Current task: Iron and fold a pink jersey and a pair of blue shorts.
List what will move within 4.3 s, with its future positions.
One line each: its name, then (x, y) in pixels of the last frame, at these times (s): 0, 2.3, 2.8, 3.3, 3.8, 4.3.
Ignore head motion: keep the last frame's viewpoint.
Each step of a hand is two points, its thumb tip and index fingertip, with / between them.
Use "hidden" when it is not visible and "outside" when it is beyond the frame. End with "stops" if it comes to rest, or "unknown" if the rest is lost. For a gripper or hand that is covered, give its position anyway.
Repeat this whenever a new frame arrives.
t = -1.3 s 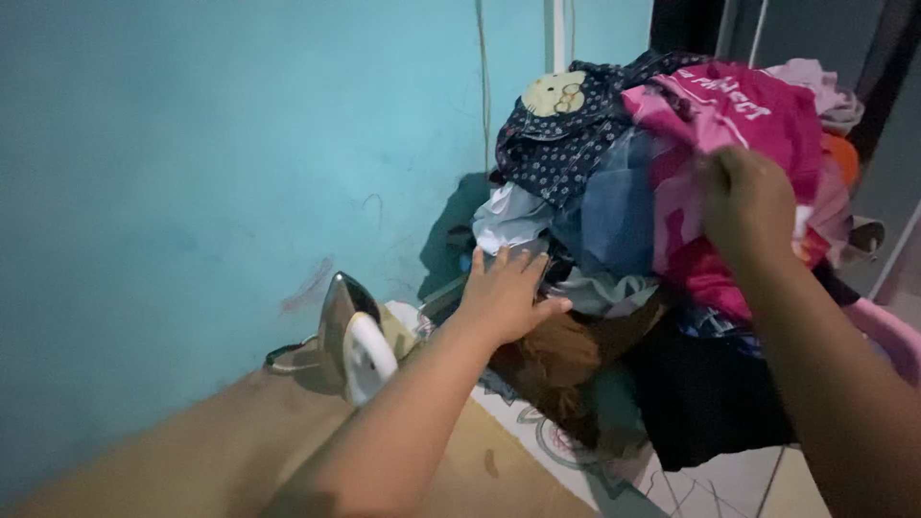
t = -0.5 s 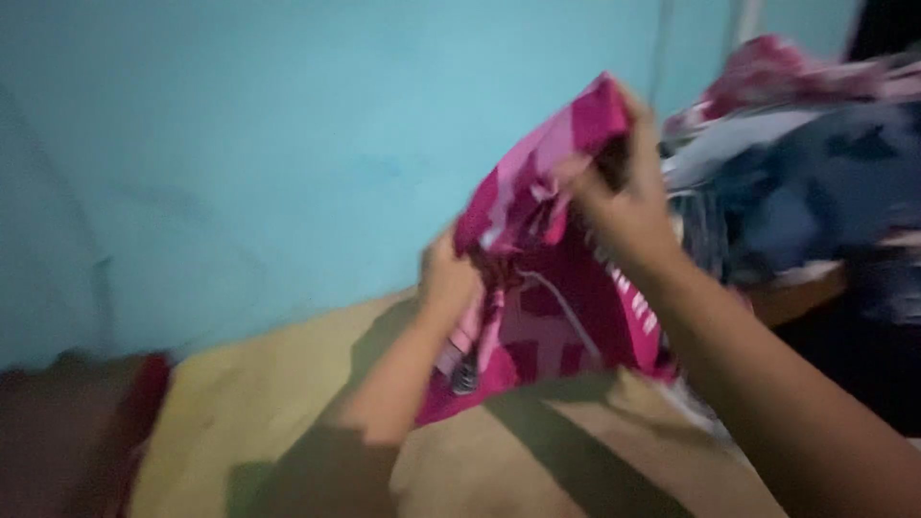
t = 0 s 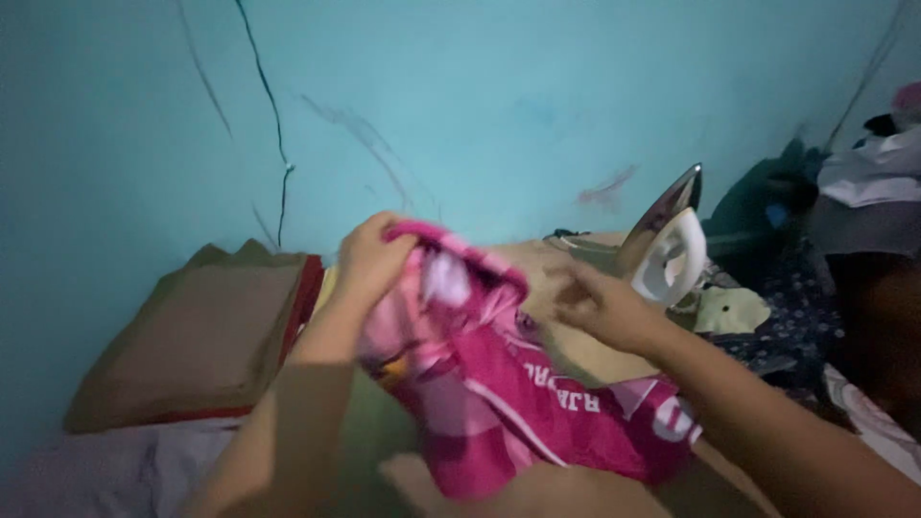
pink jersey: (497, 374) (499, 392) (531, 348) (514, 323) (502, 309) (546, 320)
left hand: (415, 236)/(410, 224) (516, 309)/(505, 298) (474, 327)/(471, 279) (440, 222)/(468, 242) (457, 176)/(474, 182) (347, 201)/(370, 209)
right hand: (553, 314)/(552, 271) (831, 313)/(865, 264) (706, 235)/(702, 238) (564, 227)/(564, 195) (462, 334)/(504, 278) (583, 287)/(570, 274)

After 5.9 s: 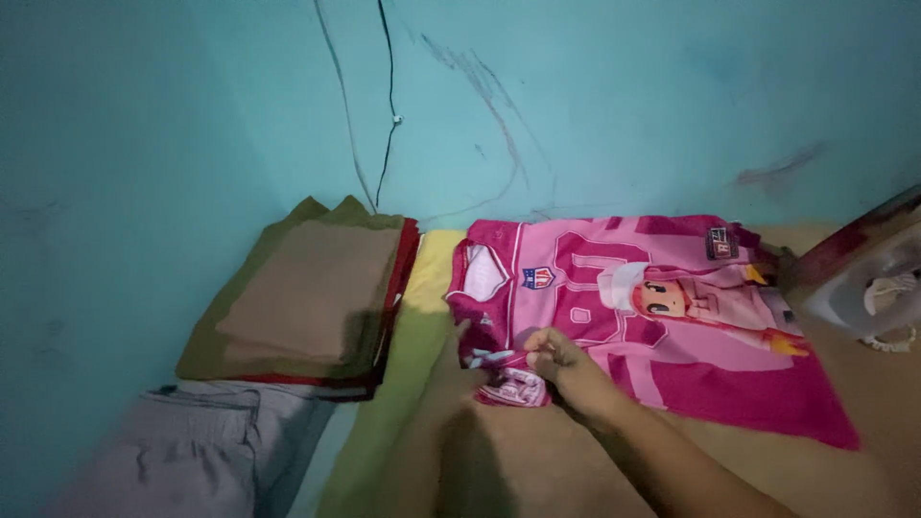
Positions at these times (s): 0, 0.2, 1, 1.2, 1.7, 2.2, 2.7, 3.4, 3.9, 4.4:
pink jersey: (633, 309) (630, 304) (622, 309) (624, 307) (601, 308) (607, 318) (597, 327) (668, 312) (582, 259) (575, 352)
left hand: (492, 377)/(464, 320) (504, 360)/(484, 318) (491, 335)/(486, 314) (532, 370)/(524, 327) (440, 375)/(430, 351) (407, 481)/(407, 471) (431, 332)/(433, 343) (431, 142)/(440, 140) (383, 287)/(364, 244) (399, 448)/(407, 396)
right hand: (527, 360)/(524, 355) (537, 359)/(531, 365) (528, 352)/(528, 343) (531, 343)/(527, 343) (745, 381)/(760, 381) (854, 394)/(850, 404) (853, 398)/(847, 418) outside (905, 316)/(893, 309) (865, 473)/(838, 456)

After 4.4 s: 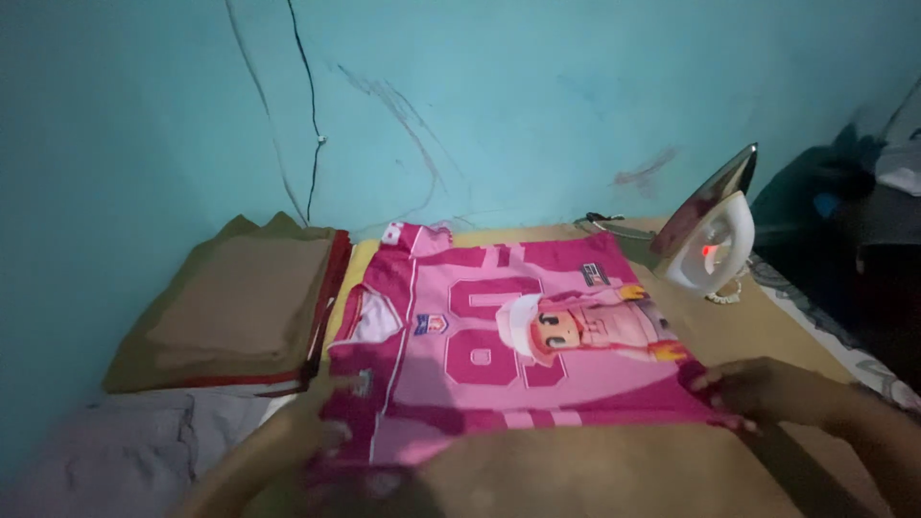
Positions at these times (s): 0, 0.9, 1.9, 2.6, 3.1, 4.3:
pink jersey: (504, 338) (530, 369) stops
white clothes iron: (709, 230) (655, 234) (593, 303) (522, 270) (449, 292) (639, 304)
left hand: (344, 431)/(350, 386) (415, 324)/(394, 305) (413, 325)/(395, 304) (408, 322)/(394, 302) (400, 316)/(377, 299) (407, 324)/(387, 302)
right hand: (716, 399)/(701, 391) (653, 233)/(672, 219) (571, 292)/(581, 277) (502, 259)/(519, 242) (428, 290)/(435, 266) (607, 279)/(627, 269)

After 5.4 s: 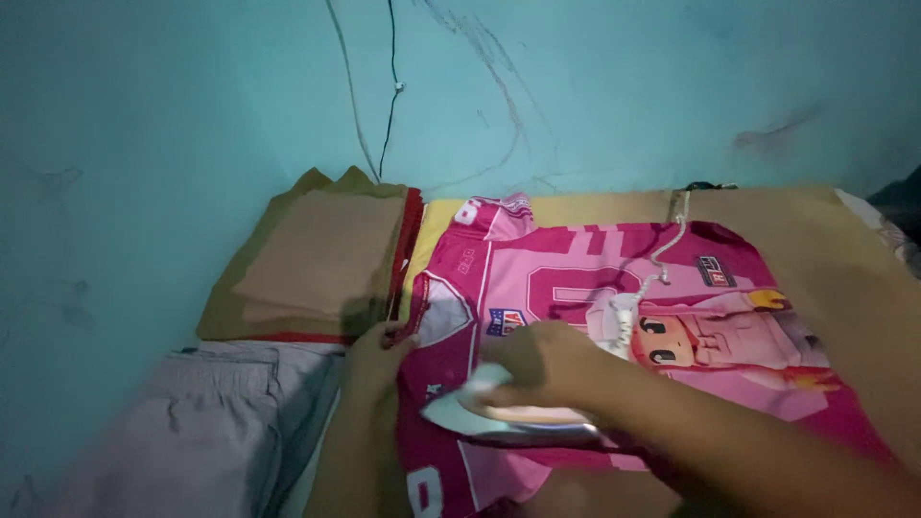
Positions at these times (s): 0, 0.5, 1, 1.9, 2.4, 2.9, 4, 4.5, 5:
pink jersey: (604, 338) (588, 340) (590, 344) (590, 344) (593, 334) (577, 341) (614, 253) (615, 218) (608, 333)
white clothes iron: (511, 407) (620, 420) (731, 388) (739, 268) (917, 298) stops
left hand: (415, 337)/(399, 325) (409, 342)/(391, 326) (499, 293)/(487, 301) (514, 318)/(489, 277) (442, 267)/(421, 261) (422, 242)/(422, 249) (400, 123)/(393, 127) (397, 198)/(388, 206) (403, 375)/(398, 394)
right hand: (479, 404)/(488, 366) (595, 419)/(606, 383) (688, 372)/(707, 345) (707, 237)/(724, 222) (760, 299)/(765, 275) (742, 320)/(743, 305) (920, 98)/(905, 95) (919, 237)/(911, 237) (850, 395)/(840, 384)

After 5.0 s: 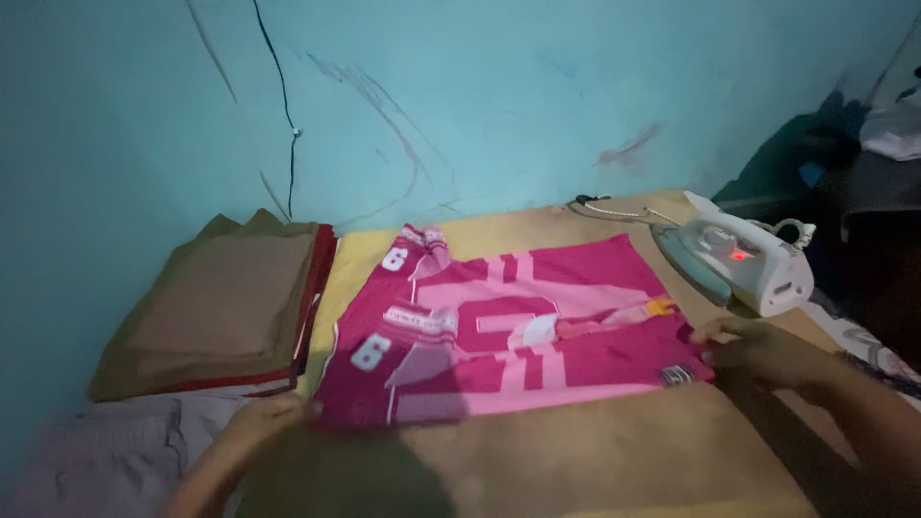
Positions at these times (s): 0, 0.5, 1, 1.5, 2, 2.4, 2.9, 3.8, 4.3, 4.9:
pink jersey: (511, 331) (508, 347) (508, 347) (508, 347) (508, 347) (508, 347) (508, 347) (508, 347) (510, 341) (507, 352)
white clothes iron: (737, 263) (737, 263) (730, 257) (667, 268) (522, 276) (494, 301) (439, 261) (657, 276) (712, 265) (712, 265)
left hand: (313, 403)/(311, 424) (437, 399)/(425, 348) (426, 371)/(403, 340) (416, 341)/(392, 309) (408, 329)/(382, 308) (408, 328)/(375, 310) (408, 324)/(371, 310) (401, 329)/(368, 308) (390, 270)/(367, 280) (324, 312)/(332, 312)
right hand: (704, 352)/(698, 344) (560, 402)/(541, 348) (659, 271)/(668, 251) (638, 249)/(642, 245) (503, 273)/(505, 255) (471, 301)/(472, 284) (419, 244)/(429, 235) (635, 253)/(654, 230) (599, 253)/(585, 240) (654, 282)/(647, 269)

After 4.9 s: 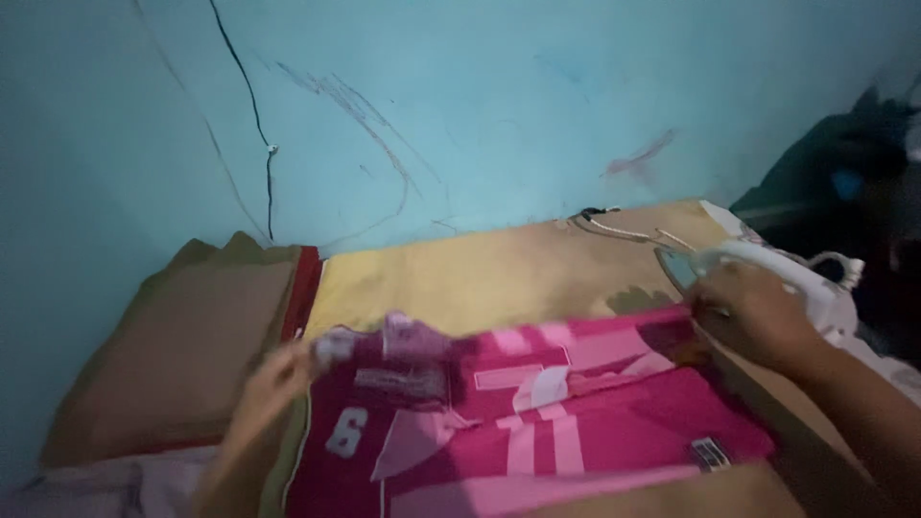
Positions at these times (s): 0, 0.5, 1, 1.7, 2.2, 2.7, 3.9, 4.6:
pink jersey: (525, 403) (521, 424) (512, 415) (521, 423) (561, 415) (598, 417) (607, 409) (684, 410)
left hand: (312, 359)/(321, 356) (370, 382)/(353, 383) (392, 401)/(368, 366) (302, 435)/(320, 437) (488, 351)/(482, 327) (525, 450)/(491, 384) (500, 411)/(478, 375) (675, 384)/(651, 332)
right hand: (697, 320)/(688, 304) (625, 364)/(611, 331) (641, 375)/(665, 326) (333, 409)/(327, 408) (537, 357)/(491, 362) (597, 382)/(569, 387) (520, 398)/(536, 353) (631, 363)/(607, 356)

